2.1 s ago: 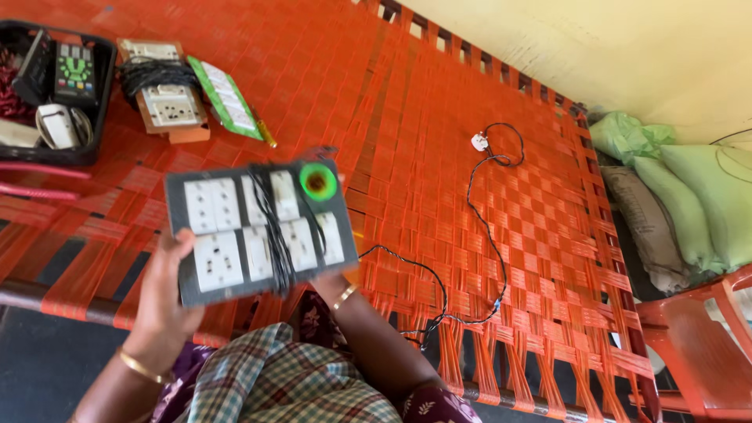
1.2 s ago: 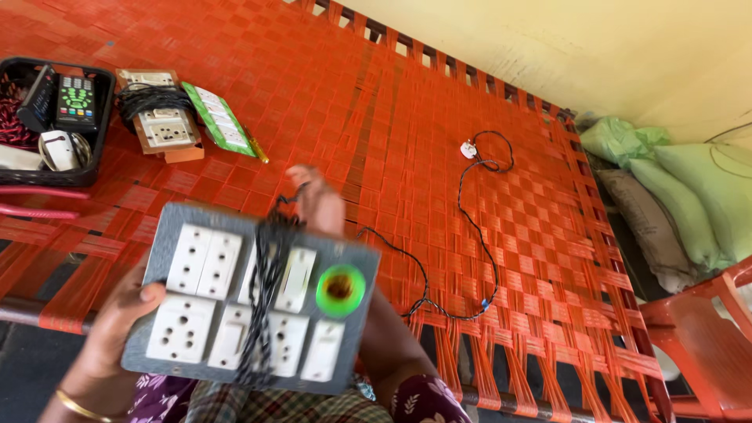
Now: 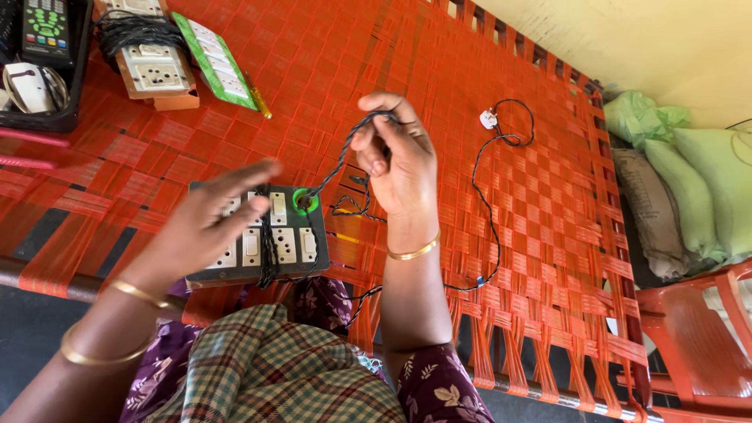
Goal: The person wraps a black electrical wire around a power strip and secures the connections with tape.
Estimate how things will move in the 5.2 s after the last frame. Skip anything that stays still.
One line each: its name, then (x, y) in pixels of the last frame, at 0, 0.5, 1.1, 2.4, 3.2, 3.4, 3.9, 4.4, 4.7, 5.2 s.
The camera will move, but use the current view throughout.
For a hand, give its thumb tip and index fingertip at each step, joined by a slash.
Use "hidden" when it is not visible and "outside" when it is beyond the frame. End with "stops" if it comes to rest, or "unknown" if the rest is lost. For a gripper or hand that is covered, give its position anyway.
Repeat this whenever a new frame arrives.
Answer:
grey power strip with green bulb holder: (261, 233) (261, 233) (261, 233) (261, 233) (246, 221) (250, 232) (247, 226) (269, 231) (270, 237) (233, 141)
black twisted wire with white plug: (358, 127) (303, 176) (308, 193) (414, 259) (411, 138) (377, 92) (396, 210) (403, 219) (405, 228) (427, 271)
left hand: (262, 205)/(270, 169) (288, 190)/(304, 187) (283, 204)/(308, 212) (285, 183)/(278, 180) (238, 226)/(171, 173) (236, 237)/(178, 180) (224, 227)/(176, 195) (225, 216)/(203, 201) (221, 216)/(222, 204) (145, 152)/(187, 125)
right hand: (387, 116)/(375, 105) (328, 169)/(327, 137) (323, 187)/(316, 176) (314, 216)/(310, 230) (294, 144)/(300, 125) (267, 105)/(290, 87) (266, 158)/(291, 159) (287, 158)/(312, 161) (288, 167)/(312, 168) (273, 194)/(283, 199)

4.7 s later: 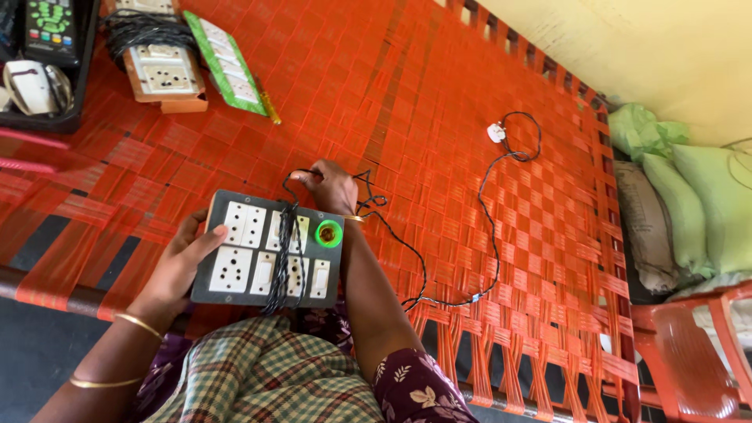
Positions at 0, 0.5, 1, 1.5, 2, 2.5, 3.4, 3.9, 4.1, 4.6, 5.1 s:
grey power strip with green bulb holder: (270, 251) (241, 160) (226, 168) (240, 181) (221, 184) stops
black twisted wire with white plug: (405, 244) (426, 291) (407, 297) (409, 298) (399, 290) (397, 280) (400, 272) (376, 259) (370, 272) (368, 277) (344, 286)
left hand: (220, 228)/(221, 212) (148, 168)/(193, 137) (166, 165)/(181, 158) (192, 167)/(142, 159) (312, 273)/(316, 251) (302, 247)/(290, 249) (302, 257)/(301, 245) (280, 241)/(284, 234) (309, 282)/(323, 240) (277, 243)/(283, 253) (95, 181)/(107, 206)
right hand: (291, 177)/(314, 179) (274, 205)/(284, 210) (287, 287)/(291, 288) (312, 307)/(308, 285) (322, 280)/(314, 279) (324, 283)/(329, 264) (330, 289)/(333, 280) (397, 257)/(397, 233) (381, 281)/(385, 240) (366, 293)/(364, 277) (398, 314)/(387, 315)

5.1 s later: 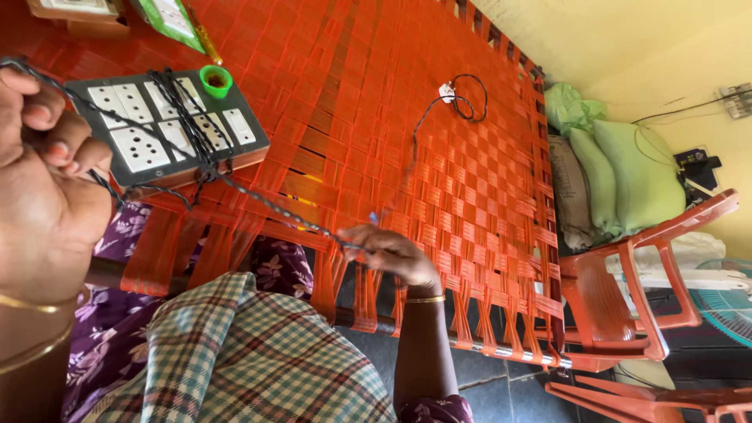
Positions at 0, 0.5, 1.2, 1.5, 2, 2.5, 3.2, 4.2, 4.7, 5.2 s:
black twisted wire with white plug: (317, 229) (366, 220) (404, 181) (404, 214) (400, 172) (400, 156) (401, 148) (405, 171) (408, 165) (402, 173)
left hand: (11, 94)/(30, 128) (9, 104)/(24, 129) (50, 105)/(68, 128) (121, 120)/(143, 148) (171, 146)/(184, 166) (275, 219)/(277, 221) (340, 134)/(348, 102) (300, 124)/(316, 100) (316, 168)/(300, 174) (297, 143)/(308, 106)
right hand: (370, 258)/(357, 260) (425, 242)/(413, 223) (534, 192)/(534, 209) (473, 217)/(487, 213) (450, 207)/(454, 186) (401, 167)/(410, 161) (361, 166)/(362, 163) (339, 164)/(339, 159) (339, 160)/(339, 153) (338, 160)/(330, 150)

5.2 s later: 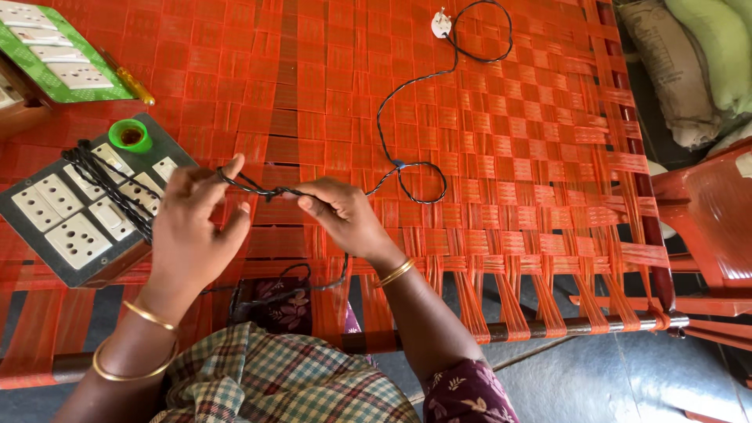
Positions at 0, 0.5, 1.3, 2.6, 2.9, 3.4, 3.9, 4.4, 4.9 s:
black twisted wire with white plug: (378, 186) (369, 180) (341, 203) (375, 187) (376, 191) (383, 199) (374, 207) (396, 181) (391, 203)
left hand: (248, 204)/(242, 162) (247, 205)/(251, 190) (244, 198)/(247, 184) (278, 247)/(292, 260) (276, 227)/(288, 227) (282, 240)/(288, 248) (249, 205)/(250, 196) (211, 195)/(190, 162) (196, 195)/(191, 174)
right hand: (300, 201)/(291, 192) (288, 212)/(291, 193) (269, 238)/(271, 232) (303, 221)/(291, 214) (299, 225)/(292, 218) (275, 232)/(273, 210) (281, 224)/(290, 249) (490, 140)/(489, 141) (406, 140)/(413, 128)

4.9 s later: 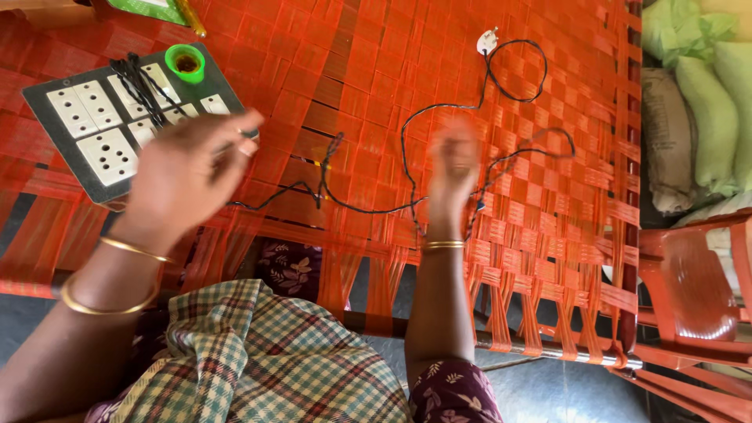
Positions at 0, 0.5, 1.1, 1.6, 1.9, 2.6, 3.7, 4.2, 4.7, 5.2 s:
black twisted wire with white plug: (414, 202) (404, 199) (410, 182) (423, 179) (419, 179) (407, 182) (403, 163) (442, 175) (401, 204) (404, 209)
left hand: (247, 140)/(249, 116) (309, 203)/(308, 185) (287, 185)/(303, 157) (295, 196)/(313, 178) (301, 211)/(308, 140) (281, 184)/(290, 157) (309, 210)/(319, 201) (286, 200)/(301, 187) (275, 186)/(288, 174) (285, 194)/(282, 179)
right hand: (447, 147)/(457, 137) (326, 187)/(329, 178) (339, 209)/(334, 208) (349, 188)/(343, 185) (334, 207)/(327, 198) (312, 189)/(308, 180) (440, 149)/(440, 153) (362, 176)/(347, 144) (304, 202)/(302, 151) (313, 187)/(312, 187)

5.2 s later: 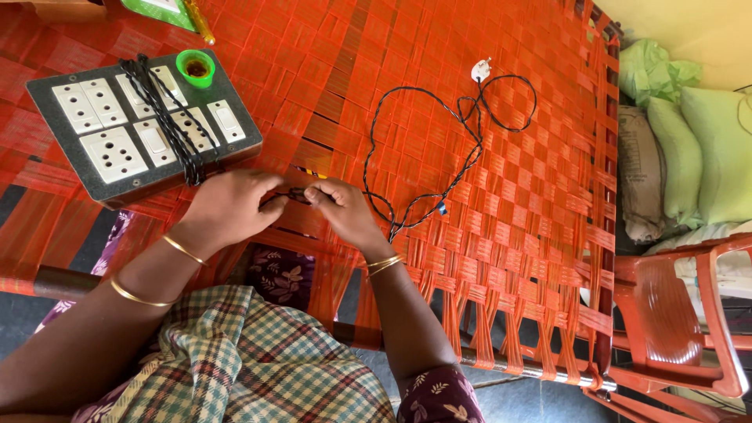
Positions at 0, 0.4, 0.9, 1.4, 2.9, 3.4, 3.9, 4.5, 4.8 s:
grey power strip with green bulb holder: (143, 125) (143, 125) (143, 125) (143, 125) (172, 198) (161, 214) (187, 194) (192, 205) (200, 208)
black twisted wire with white plug: (397, 219) (397, 219) (398, 182) (407, 174) (328, 281) (393, 162) (390, 158) (385, 148) (386, 144)
left hand: (281, 198)/(279, 184) (285, 190)/(297, 161) (276, 182)/(281, 172) (282, 192)/(273, 180) (215, 245)/(220, 166) (204, 295)/(173, 164) (237, 269)/(233, 178) (248, 270)/(218, 178) (252, 268)/(209, 177)
right hand: (309, 193)/(308, 193) (315, 182)/(311, 172) (300, 211)/(304, 205) (364, 188)/(358, 175) (302, 175)/(303, 166) (220, 102)/(236, 95) (242, 125)/(254, 123) (236, 116)/(215, 77) (234, 130)/(215, 91)

